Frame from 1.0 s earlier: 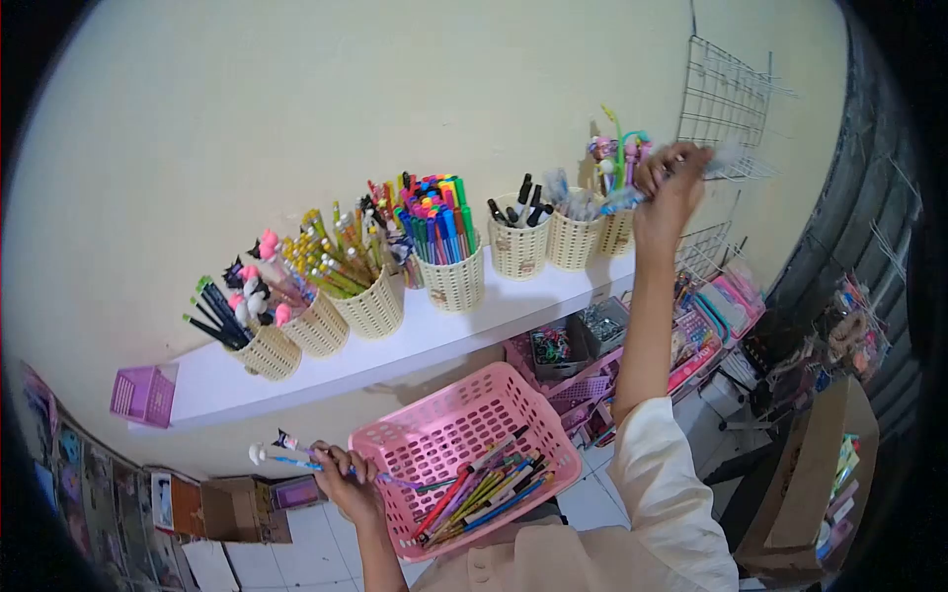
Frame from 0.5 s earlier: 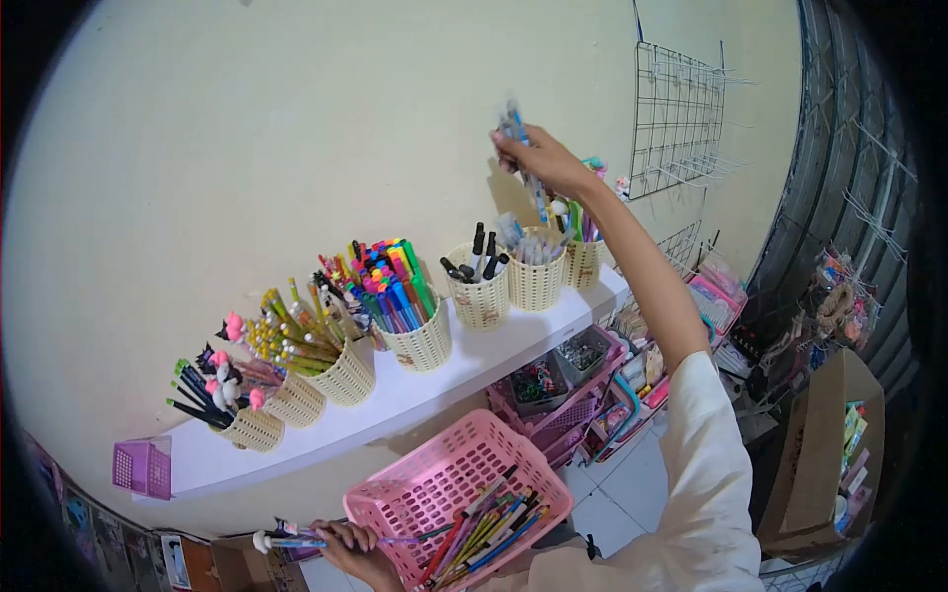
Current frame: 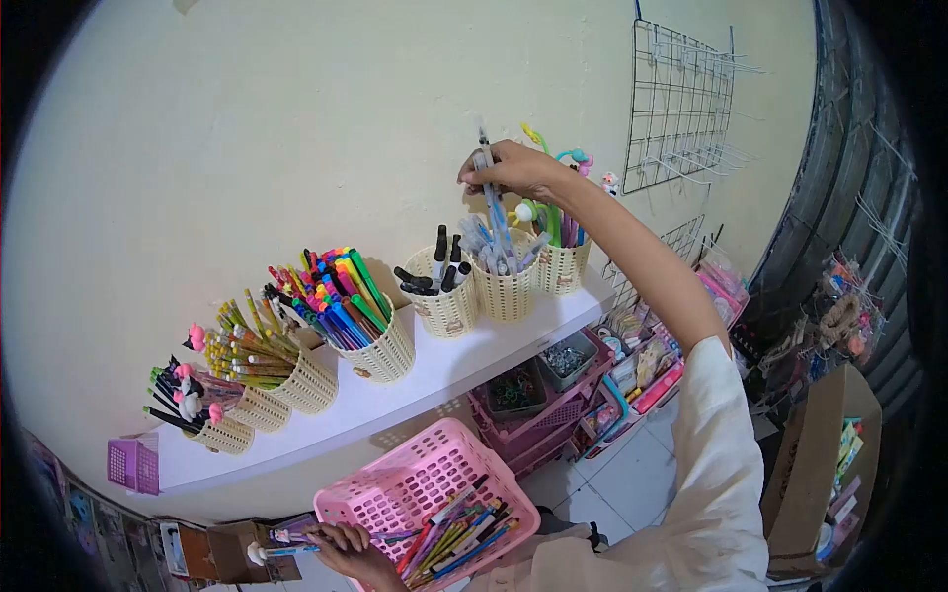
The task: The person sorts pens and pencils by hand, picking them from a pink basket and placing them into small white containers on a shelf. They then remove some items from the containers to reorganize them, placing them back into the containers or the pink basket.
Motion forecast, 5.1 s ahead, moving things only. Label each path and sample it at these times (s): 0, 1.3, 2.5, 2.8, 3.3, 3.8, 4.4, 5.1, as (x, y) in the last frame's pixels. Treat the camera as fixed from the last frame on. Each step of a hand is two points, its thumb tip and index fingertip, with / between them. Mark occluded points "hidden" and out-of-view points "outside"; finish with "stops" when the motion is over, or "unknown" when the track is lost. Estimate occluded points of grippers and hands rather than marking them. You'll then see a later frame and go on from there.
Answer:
bunch of pens with cartoon toppers: (314, 545) (300, 564) (174, 336) (188, 368) (210, 358) (202, 354) (200, 370) (207, 381)
left hand: (308, 537)/(317, 525) (323, 567)/(325, 544) (252, 487)/(226, 473) (268, 461)/(235, 438) (287, 468)/(246, 435) (291, 459)/(255, 429) (278, 446)/(250, 417) (295, 473)/(275, 447)
right hand: (463, 175)/(463, 178) (276, 588)/(210, 558) (159, 300)/(137, 273) (173, 353)/(152, 334) (198, 349)/(181, 332) (185, 347)/(173, 325) (191, 376)/(175, 354) (144, 373)/(124, 327)

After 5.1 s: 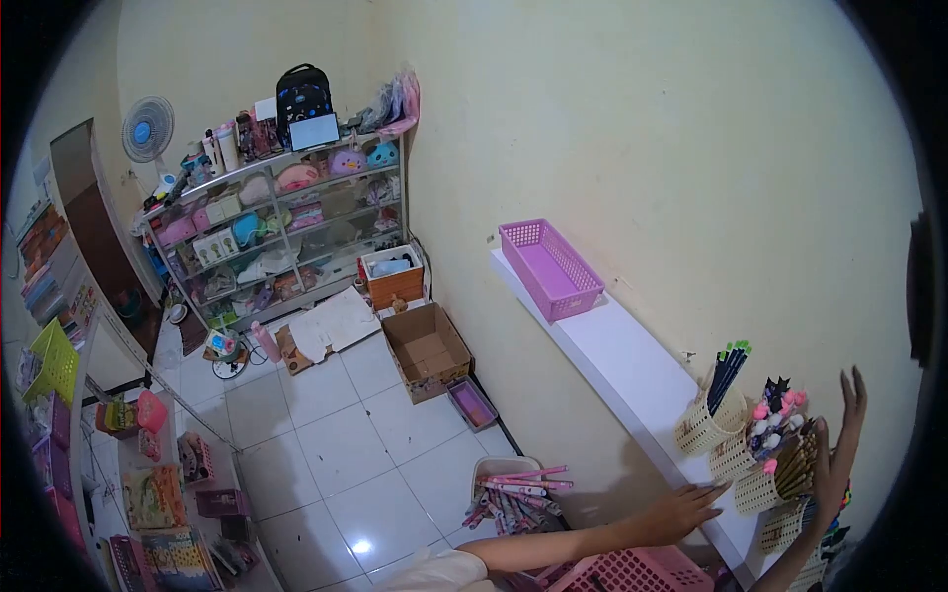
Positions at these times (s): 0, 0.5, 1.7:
left hand: (693, 520)/(719, 502) (613, 563)/(636, 557) outside
right hand: (822, 420)/(843, 377) (768, 591)/(794, 568) unknown

